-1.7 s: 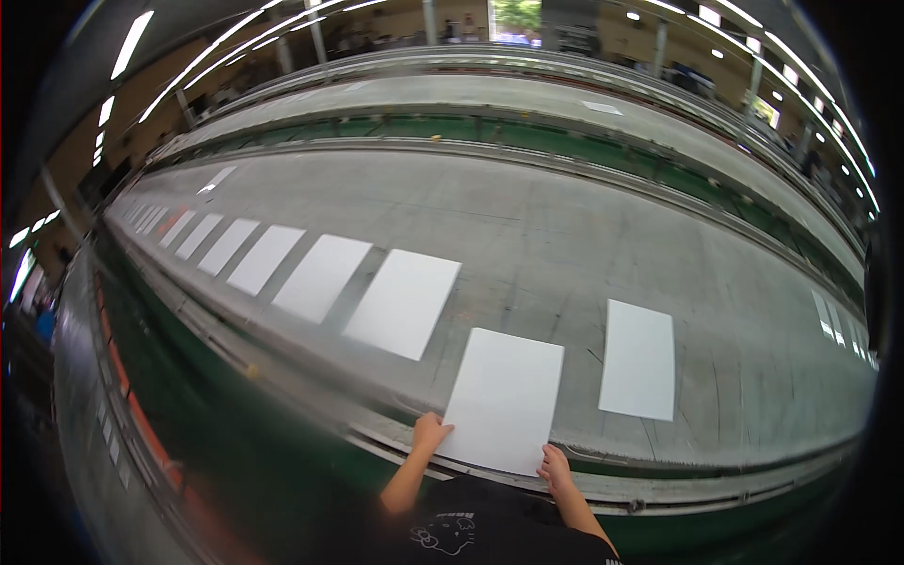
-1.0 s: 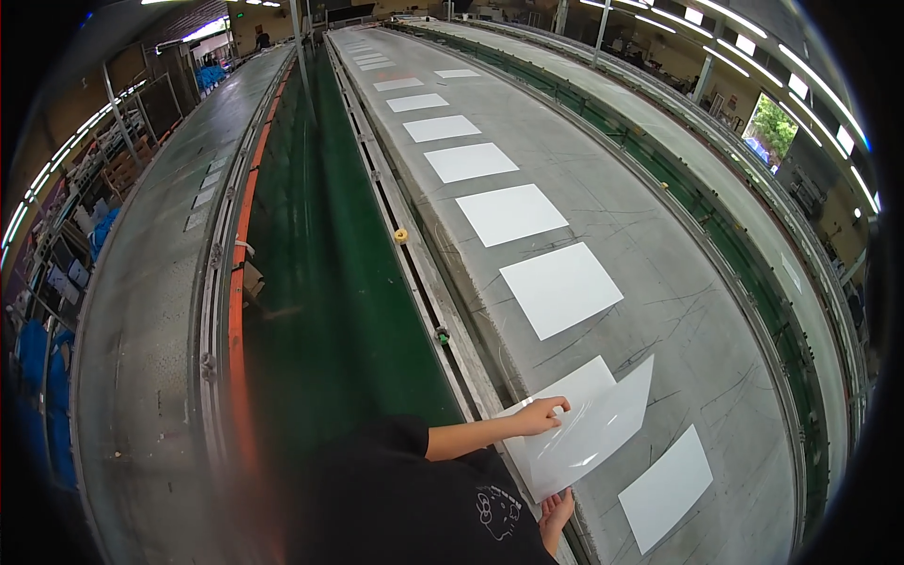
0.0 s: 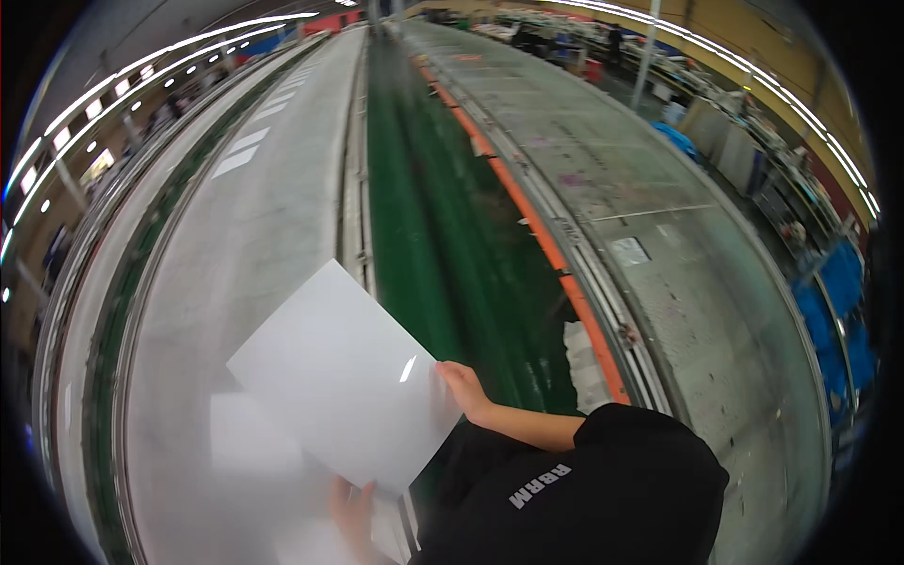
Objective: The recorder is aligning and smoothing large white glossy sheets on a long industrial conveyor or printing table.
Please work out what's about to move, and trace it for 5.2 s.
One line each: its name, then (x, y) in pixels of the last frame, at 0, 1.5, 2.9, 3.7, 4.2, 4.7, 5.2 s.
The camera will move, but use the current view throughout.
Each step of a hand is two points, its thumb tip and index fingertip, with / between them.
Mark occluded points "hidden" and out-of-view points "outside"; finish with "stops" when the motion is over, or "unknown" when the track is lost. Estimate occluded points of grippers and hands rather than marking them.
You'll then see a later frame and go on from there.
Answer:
white glossy sheet: (346, 376) (371, 207) (262, 304) stops
left hand: (367, 483)/(348, 474) (397, 244)/(352, 236) (286, 327)/(267, 341) stops
right hand: (440, 365)/(434, 377) (431, 198)/(427, 193) (288, 279)/(281, 269) stops

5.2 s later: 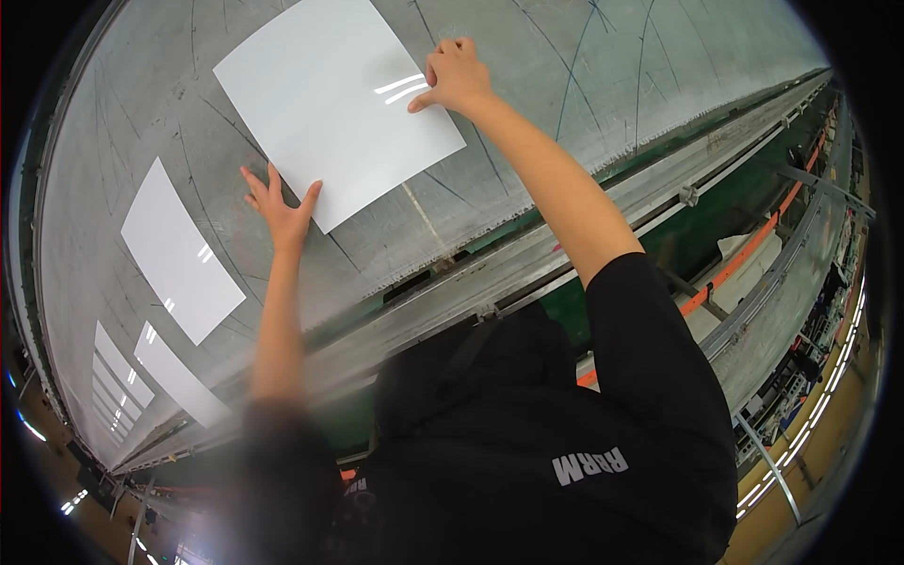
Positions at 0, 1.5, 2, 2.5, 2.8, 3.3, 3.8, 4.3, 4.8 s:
white glossy sheet: (339, 107) (343, 98) (328, 102) (335, 97) (327, 104) (317, 97) stops
white glossy sheet: (177, 376) (177, 376) (177, 376) (177, 376) (177, 376) (177, 376) (177, 376) (168, 410) (173, 468)
right hand: (418, 107)/(439, 84) (422, 113)/(399, 36) (294, 45)/(285, 2) (301, 132)/(291, 82) (316, 178)/(302, 124) (459, 294)/(459, 277) (387, 376)/(378, 370) (338, 383)/(331, 378) (312, 520)/(267, 470)

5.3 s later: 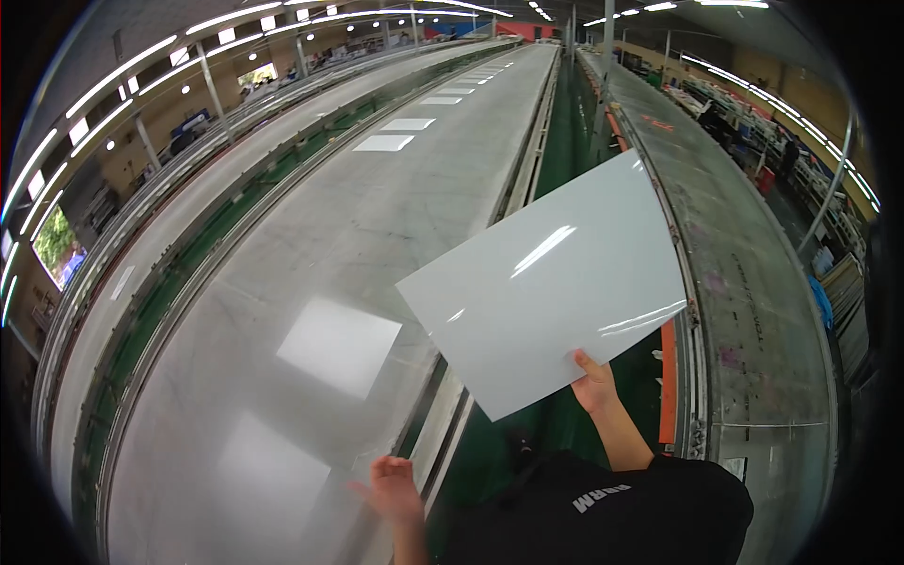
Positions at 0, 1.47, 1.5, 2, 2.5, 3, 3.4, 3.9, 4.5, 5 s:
white glossy sheet: (551, 282) (548, 136) (543, 133) (432, 183) (400, 243) (406, 252) (408, 253) (408, 255) (403, 250) (400, 247)
left hand: (347, 482)/(386, 461) (482, 259)/(473, 253) (475, 263)/(464, 259) (430, 203)/(406, 207) (405, 251)/(397, 259) (416, 267)/(398, 279) stops
right hand: (579, 352)/(580, 329) (589, 156)/(593, 155) (580, 152)/(584, 151) (451, 160)/(450, 160) (422, 233)/(409, 220) (428, 240)/(407, 223) (429, 239)/(407, 222) (428, 238)/(408, 220) (430, 238)/(411, 220) (431, 239)/(417, 215)

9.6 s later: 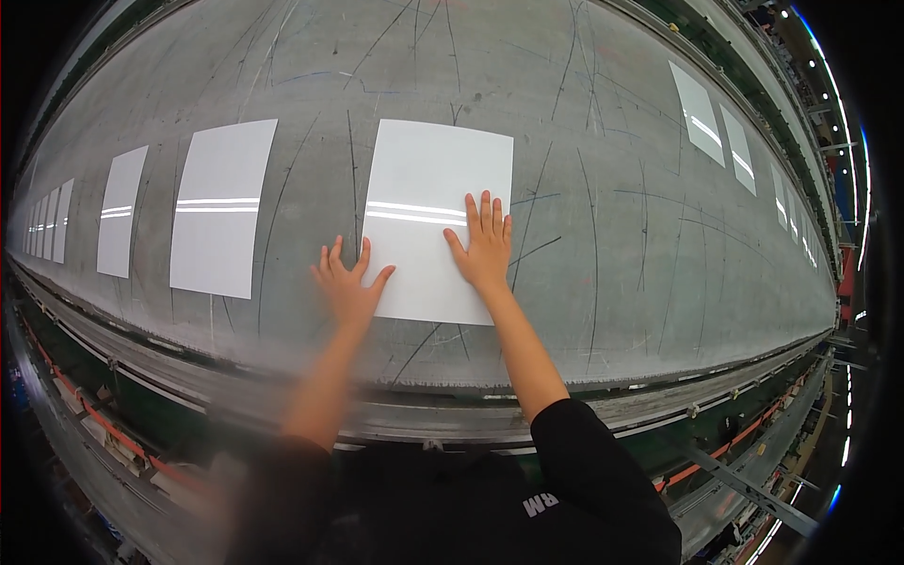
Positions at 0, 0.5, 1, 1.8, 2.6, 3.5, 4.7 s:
left hand: (391, 270)/(367, 241) (393, 266)/(370, 241) (394, 265)/(371, 240) (394, 263)/(371, 239) (391, 250)/(365, 229) (345, 266)/(338, 242) unknown
right hand: (450, 231)/(473, 196) (451, 229)/(473, 195) (450, 230)/(473, 194) (450, 229)/(474, 194) (445, 179)/(467, 147) (426, 232)/(444, 210) (150, 317)/(158, 306)

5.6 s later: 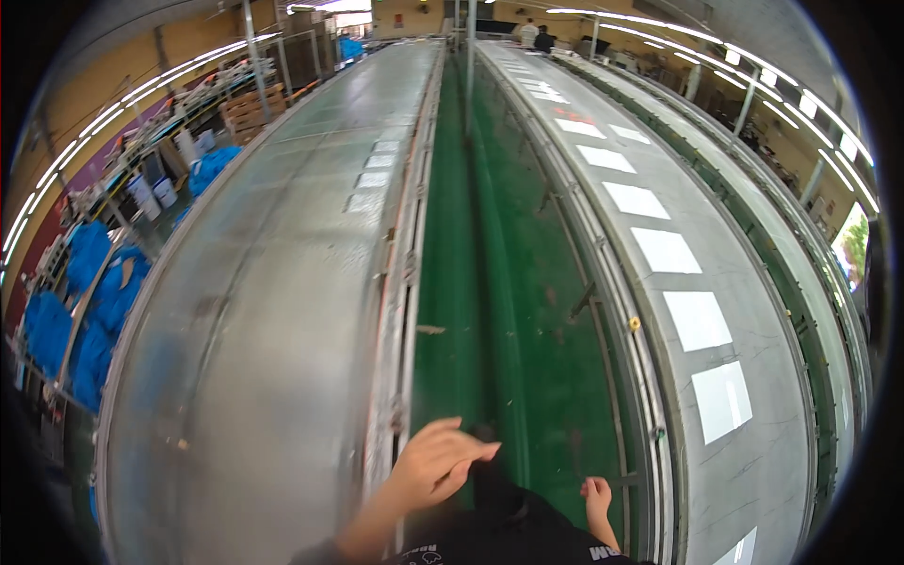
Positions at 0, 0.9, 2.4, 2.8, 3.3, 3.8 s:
left hand: (470, 459)/(493, 447) (447, 148)/(445, 146) (431, 78)/(434, 76) (450, 78)/(454, 77) (426, 74)/(428, 74) (453, 59)/(454, 59)
right hand: (588, 479)/(586, 479) (519, 168)/(516, 171) (489, 91)/(492, 92) (495, 77)/(500, 79) (475, 35)/(484, 32) (473, 33)/(479, 34)

